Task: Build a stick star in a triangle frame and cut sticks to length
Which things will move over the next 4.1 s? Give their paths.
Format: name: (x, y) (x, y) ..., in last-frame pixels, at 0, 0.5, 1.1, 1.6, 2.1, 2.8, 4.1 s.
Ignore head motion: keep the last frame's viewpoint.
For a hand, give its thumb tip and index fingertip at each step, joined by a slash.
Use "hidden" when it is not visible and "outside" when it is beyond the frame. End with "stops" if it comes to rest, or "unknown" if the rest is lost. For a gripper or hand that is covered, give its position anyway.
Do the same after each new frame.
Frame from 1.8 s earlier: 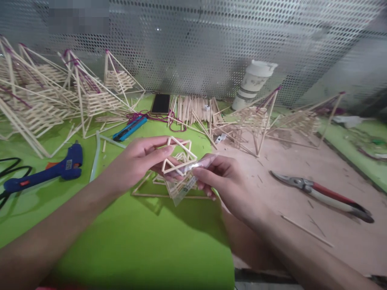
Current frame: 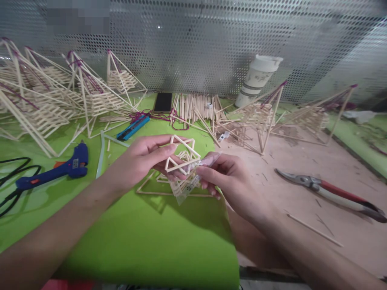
clear plastic set square: (184, 183) (207, 154) (207, 155) (192, 193) (191, 199) stops
smallest stick star: (183, 155) (145, 141) (139, 145) hidden hidden hidden hidden
left hand: (184, 151)/(192, 140) (150, 131)/(152, 126) (180, 189)/(184, 156) (184, 200)/(186, 154) (181, 205)/(184, 153) (181, 209)/(196, 152) (184, 198)/(200, 151)
right hand: (192, 171)/(199, 177) (218, 144)/(226, 156) (218, 144)/(227, 155) (195, 174)/(204, 178) (193, 177)/(199, 182) (192, 181)/(196, 185) (192, 185)/(198, 187)

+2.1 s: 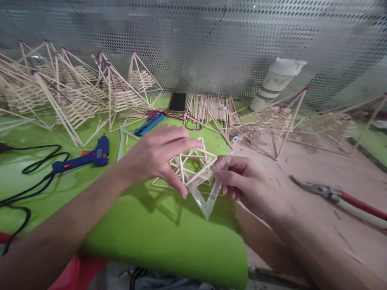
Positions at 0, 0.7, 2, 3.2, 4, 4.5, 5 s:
clear plastic set square: (206, 194) (205, 195) (207, 195) (228, 158) (213, 189) (215, 191) (211, 180)
small stick star: (193, 165) (203, 165) (206, 164) (161, 136) (161, 136) (161, 136) hidden
medium stick star: (195, 169) (195, 169) (195, 169) (195, 169) (193, 168) (193, 170) (195, 160)
left hand: (199, 198)/(201, 151) (199, 201)/(216, 149) (202, 192)/(220, 150) (191, 178)/(194, 146) (189, 188)/(193, 157) (179, 179)/(195, 159) (183, 165)/(202, 146)
right hand: (209, 173)/(215, 180) (208, 177)/(211, 182) (208, 181)/(214, 184) (242, 144)/(248, 156) (212, 175)/(221, 179) (210, 183)/(216, 184) (210, 166)/(216, 171)

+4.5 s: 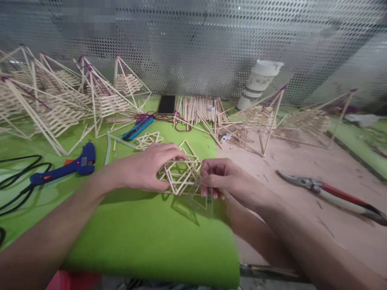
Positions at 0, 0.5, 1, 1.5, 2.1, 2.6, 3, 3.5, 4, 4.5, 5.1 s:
clear plastic set square: (204, 192) (199, 182) (199, 181) (200, 179) (200, 179) (205, 172) (205, 172) (201, 175) stops
medium stick star: (181, 172) (182, 163) (182, 164) (185, 164) (184, 164) (148, 134) (150, 135) (150, 135) hidden hidden hidden
large stick star: hidden hidden hidden hidden hidden (180, 169) (180, 169) (180, 171) (183, 159) (184, 157) (186, 155)
left hand: (169, 183)/(185, 160) (172, 168)/(189, 148) (173, 168)/(192, 150) (174, 167)/(191, 151) (175, 166)/(189, 150) (163, 139)/(157, 122) (180, 181)/(186, 154) (166, 174)/(186, 153) (172, 164)/(192, 140) (175, 164)/(193, 142) (177, 161)/(193, 144)
right hand: (199, 184)/(205, 184) (197, 167)/(204, 172) (197, 170)/(204, 171) (196, 168)/(204, 171) (196, 168)/(205, 170) (208, 152)/(216, 157) (207, 153)/(215, 158) (201, 158)/(209, 163) (197, 166)/(204, 167) (200, 161)/(206, 166) (200, 161)/(207, 166)

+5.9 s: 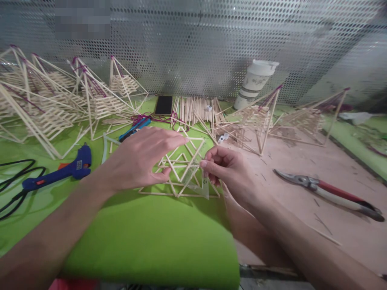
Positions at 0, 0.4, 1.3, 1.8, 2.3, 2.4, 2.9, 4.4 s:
clear plastic set square: (200, 178) (209, 166) (211, 168) (207, 173) (206, 176) (205, 176) (205, 177) (228, 160)
large stick star: (183, 156) (147, 135) (150, 132) stops
largest stick star: hidden (179, 174) (180, 174) (179, 154) stops
left hand: (172, 164)/(190, 143) (153, 139)/(148, 123) (179, 197)/(190, 162) (186, 180)/(193, 140) (185, 180)/(191, 139) (186, 181)/(192, 140) (186, 182)/(193, 140) (180, 177)/(186, 140)
right hand: (198, 161)/(206, 166) (211, 146)/(218, 157) (210, 148)/(217, 159) (204, 152)/(208, 163) (200, 156)/(206, 165) (200, 157)/(206, 165) (199, 157)/(208, 166) (223, 141)/(219, 141)

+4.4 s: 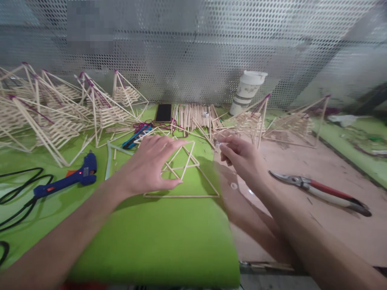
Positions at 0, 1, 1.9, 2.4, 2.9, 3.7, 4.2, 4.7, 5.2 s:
clear plastic set square: (225, 163) (249, 171) stops
large stick star: (151, 139) (151, 139) (167, 123) (179, 141) (179, 144) (179, 145) (178, 146) (180, 147) (180, 150)
largest stick star: (178, 160) (179, 174) (182, 178) stops
left hand: (181, 180)/(186, 146) (185, 185)/(186, 156) (167, 145)/(163, 133) (183, 164)/(179, 148) (175, 152)/(174, 132) (173, 150)/(174, 127) (175, 154)/(176, 130) (174, 154)/(177, 135) (173, 155)/(178, 137)
right hand: (219, 146)/(216, 145) (265, 83)/(276, 109) (198, 145)/(199, 143) (188, 158)/(196, 126) (191, 156)/(195, 129) (191, 158)/(193, 133) (191, 159)/(192, 133) stops

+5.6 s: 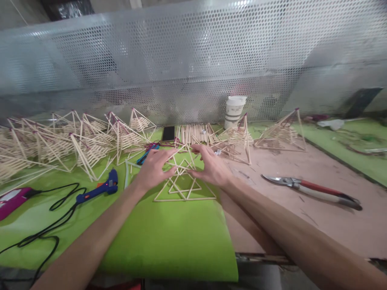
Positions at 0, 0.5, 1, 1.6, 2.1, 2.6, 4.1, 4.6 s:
large stick star: (181, 160) (181, 160) (182, 160) (181, 160) (182, 160) (181, 163) (183, 169) (183, 171)
left hand: (176, 165)/(179, 151) (176, 165)/(178, 151) (175, 165)/(178, 150) (175, 165)/(178, 150) (175, 165)/(179, 150) (175, 166)/(181, 152) (175, 172)/(179, 162) (175, 170)/(178, 161)
right hand: (189, 170)/(188, 148) (188, 170)/(189, 149) (189, 170)/(189, 149) (189, 170)/(188, 149) (189, 170)/(188, 149) (188, 172)/(188, 152) (190, 177)/(188, 158) (190, 178)/(188, 159)

